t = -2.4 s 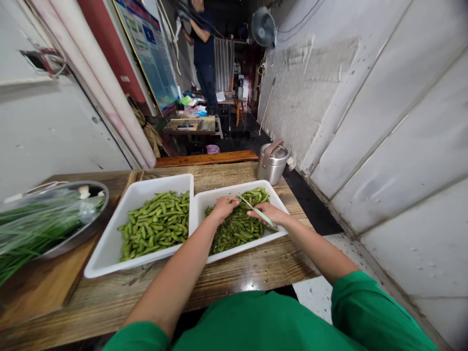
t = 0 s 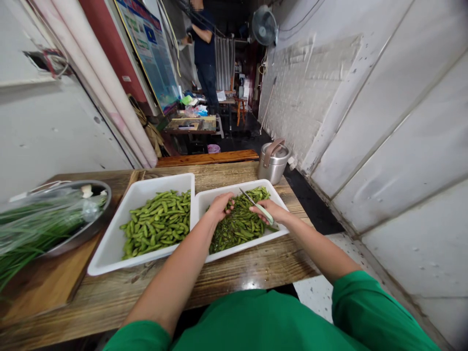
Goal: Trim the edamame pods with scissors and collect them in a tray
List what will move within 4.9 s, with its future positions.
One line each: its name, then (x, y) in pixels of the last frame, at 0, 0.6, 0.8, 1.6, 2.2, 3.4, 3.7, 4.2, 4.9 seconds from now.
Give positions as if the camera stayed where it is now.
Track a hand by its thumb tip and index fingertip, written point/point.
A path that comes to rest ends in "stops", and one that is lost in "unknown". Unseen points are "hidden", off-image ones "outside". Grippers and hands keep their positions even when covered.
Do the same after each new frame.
handful of edamame pods: (229, 206) hidden hidden hidden (229, 205) (230, 204) (230, 204) (231, 205) (243, 213)
left hand: (236, 194)/(235, 198) (238, 214)/(237, 214) (237, 215)/(236, 215) unknown

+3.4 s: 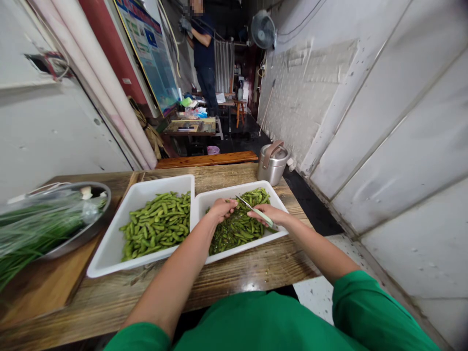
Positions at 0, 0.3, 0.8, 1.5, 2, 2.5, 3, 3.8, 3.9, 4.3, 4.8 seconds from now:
handful of edamame pods: (230, 206) (230, 206) (231, 206) (243, 214) (231, 204) (230, 205) (231, 206) (233, 206) (234, 207) (224, 198) hidden
left hand: (241, 202)/(239, 204) (240, 202)/(237, 202) (241, 204)/(239, 204) (245, 220)/(246, 218) (241, 202)/(239, 203) (242, 203)/(239, 204) (239, 201)/(238, 201) (243, 201)/(239, 199) (244, 202)/(241, 199) (230, 194)/(228, 191) (194, 194)/(188, 187)
right hand: (248, 216)/(257, 218) (248, 216)/(257, 218) (249, 217)/(260, 219) (250, 213)/(259, 215) (250, 214)/(258, 217) (249, 216)/(258, 219) (248, 215)/(258, 219) (248, 208)/(251, 215) (248, 209)/(252, 216) (248, 215)/(257, 219) (250, 206)/(258, 212)

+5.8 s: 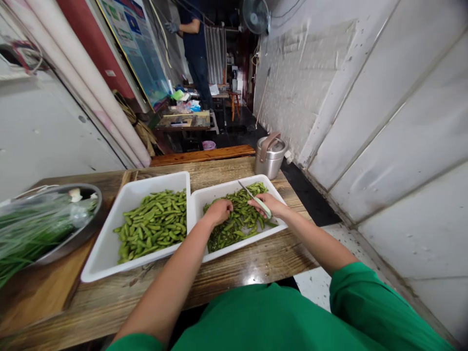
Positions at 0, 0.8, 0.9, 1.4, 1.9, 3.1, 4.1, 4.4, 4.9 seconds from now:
scissors with pale green handles: (256, 200) (251, 206) (251, 206) (251, 207) (250, 206) (251, 206) (250, 209) (251, 210) (250, 205)
handful of edamame pods: (229, 209) (225, 207) (225, 207) (227, 205) (221, 203) (217, 202) (222, 202) stops
left hand: (230, 215)/(233, 214) (232, 199)/(232, 200) (232, 198)/(232, 200) (234, 200)/(232, 204) (226, 198)/(222, 197) (223, 193)/(221, 196) (233, 204)/(232, 205) (233, 204)/(232, 207) (230, 199)/(228, 201)
right hand: (248, 204)/(256, 207) (245, 209)/(250, 216) (245, 207)/(248, 215) (245, 213)/(255, 217) (244, 208)/(248, 216) (245, 213)/(255, 214) (246, 218)/(255, 217) (245, 218)/(256, 218) (245, 208)/(251, 214)

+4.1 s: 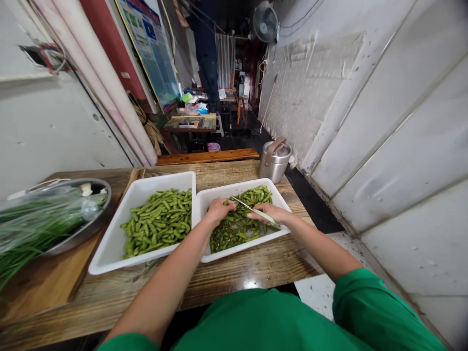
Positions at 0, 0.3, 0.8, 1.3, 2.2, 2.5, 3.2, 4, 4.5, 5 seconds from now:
left hand: (238, 205)/(237, 206) (238, 205)/(237, 208) (236, 199)/(233, 202) (237, 197)/(230, 196) (228, 194)/(227, 202) (233, 205)/(229, 208) (236, 201)/(235, 202) (234, 198)/(231, 199) (238, 199)/(234, 202) (231, 200)/(226, 198)
right hand: (250, 219)/(259, 219) (250, 219)/(260, 220) (250, 209)/(256, 216) (249, 208)/(251, 216) (250, 212)/(259, 216) stops

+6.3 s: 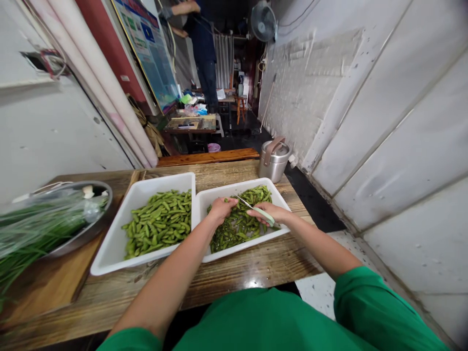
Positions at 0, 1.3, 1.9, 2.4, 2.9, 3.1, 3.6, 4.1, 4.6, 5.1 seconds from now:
handful of edamame pods: (229, 202) (181, 189) hidden hidden hidden hidden hidden hidden hidden hidden
left hand: (240, 199)/(237, 203) (191, 187)/(188, 186) (236, 212)/(238, 214) (239, 205)/(239, 201) (240, 204)/(238, 203) (240, 205)/(239, 204) (236, 199)/(231, 197) (238, 201)/(236, 200) (230, 200)/(229, 199) (233, 211)/(233, 212)

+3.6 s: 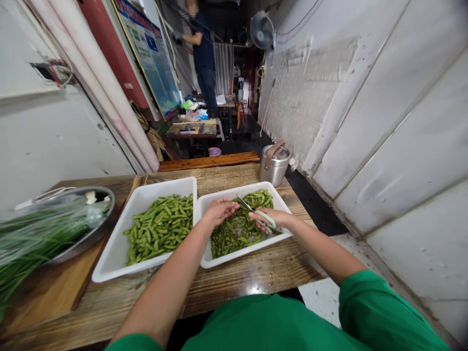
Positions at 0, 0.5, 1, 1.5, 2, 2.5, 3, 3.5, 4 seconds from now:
handful of edamame pods: (232, 205) (232, 207) (228, 207) (232, 211) (232, 208) (229, 210) (230, 207) (232, 210) (181, 196)
left hand: (238, 203)/(232, 202) (240, 205)/(238, 205) (232, 204)/(231, 203) (235, 216)/(234, 216) (242, 207)/(239, 208) (237, 204)/(236, 206) (235, 203)/(235, 203) (239, 204)/(236, 207) (189, 195)/(185, 194)

